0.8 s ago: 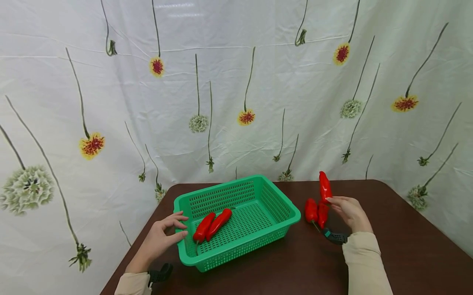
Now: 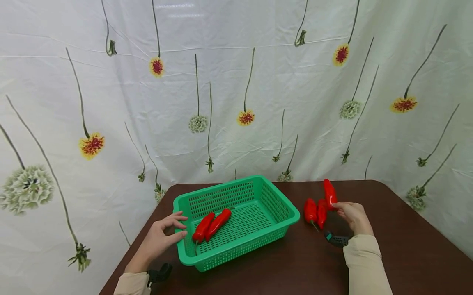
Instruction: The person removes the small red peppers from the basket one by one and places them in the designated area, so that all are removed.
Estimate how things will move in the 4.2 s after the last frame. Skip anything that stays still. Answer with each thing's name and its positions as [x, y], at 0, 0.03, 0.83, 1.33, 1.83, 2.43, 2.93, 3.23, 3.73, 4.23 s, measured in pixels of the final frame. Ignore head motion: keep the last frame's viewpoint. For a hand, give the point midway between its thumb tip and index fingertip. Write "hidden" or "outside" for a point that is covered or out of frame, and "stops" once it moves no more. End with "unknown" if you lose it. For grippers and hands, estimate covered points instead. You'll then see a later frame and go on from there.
small red pepper: [330, 194] [331, 194] [332, 201] [332, 204] [332, 207] [331, 209] stops
right hand: [326, 203] [326, 203] [326, 211] [326, 213] [326, 216] [328, 217] [327, 215] [327, 214] [324, 201] [307, 193]

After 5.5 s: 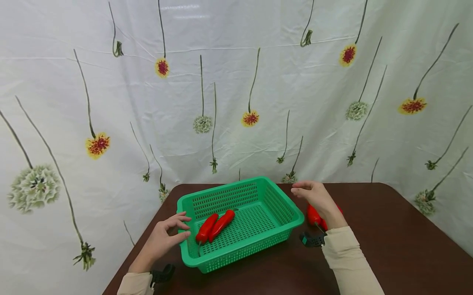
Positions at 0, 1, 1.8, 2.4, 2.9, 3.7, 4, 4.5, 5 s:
right hand: [282, 187] [262, 186] [246, 190] [236, 196] [229, 200] [224, 203] [224, 204] [222, 206] [221, 209]

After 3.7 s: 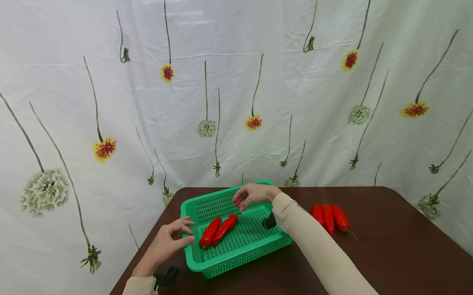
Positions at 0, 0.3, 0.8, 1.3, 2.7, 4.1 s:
small red pepper: [225, 229] [225, 229] [225, 229] [225, 229] [224, 232] [224, 244]
right hand: [228, 206] [228, 207] [226, 209] [225, 212] [224, 220] [226, 232]

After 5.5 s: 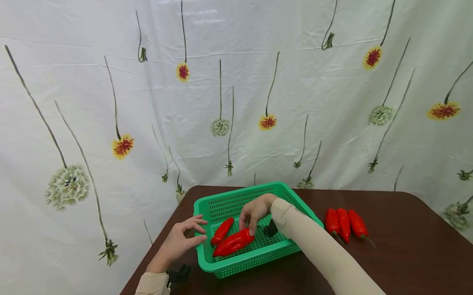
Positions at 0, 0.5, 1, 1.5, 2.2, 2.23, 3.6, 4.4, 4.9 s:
small red pepper: [234, 243] [232, 233] [231, 223] [230, 211] [239, 198] [240, 198] [266, 190] [288, 182] [298, 184]
right hand: [237, 235] [236, 227] [236, 219] [236, 212] [244, 202] [244, 202] [267, 199] [286, 192] [297, 195]

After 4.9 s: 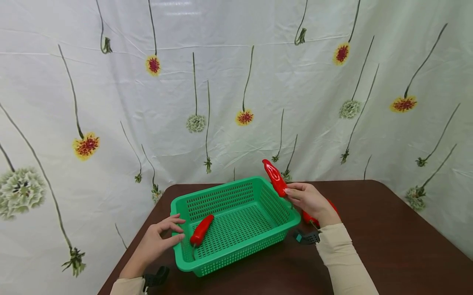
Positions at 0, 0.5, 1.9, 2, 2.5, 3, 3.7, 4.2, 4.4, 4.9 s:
small red pepper: [276, 178] [290, 178] [327, 186] [329, 187] [336, 193] [341, 200] [342, 204] [341, 206] stops
right hand: [274, 189] [287, 188] [320, 196] [321, 197] [331, 202] [335, 209] [337, 213] [334, 215] stops

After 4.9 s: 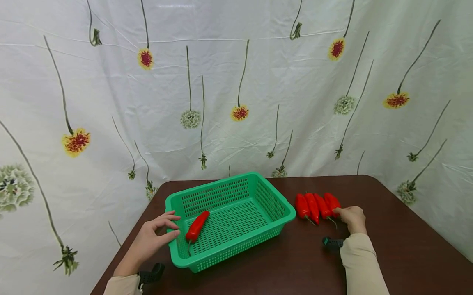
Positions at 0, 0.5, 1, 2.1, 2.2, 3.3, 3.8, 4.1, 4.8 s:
right hand: [327, 211] [328, 211] [330, 210] [312, 188] [308, 186] [267, 182] [248, 186] [238, 191] [222, 194]

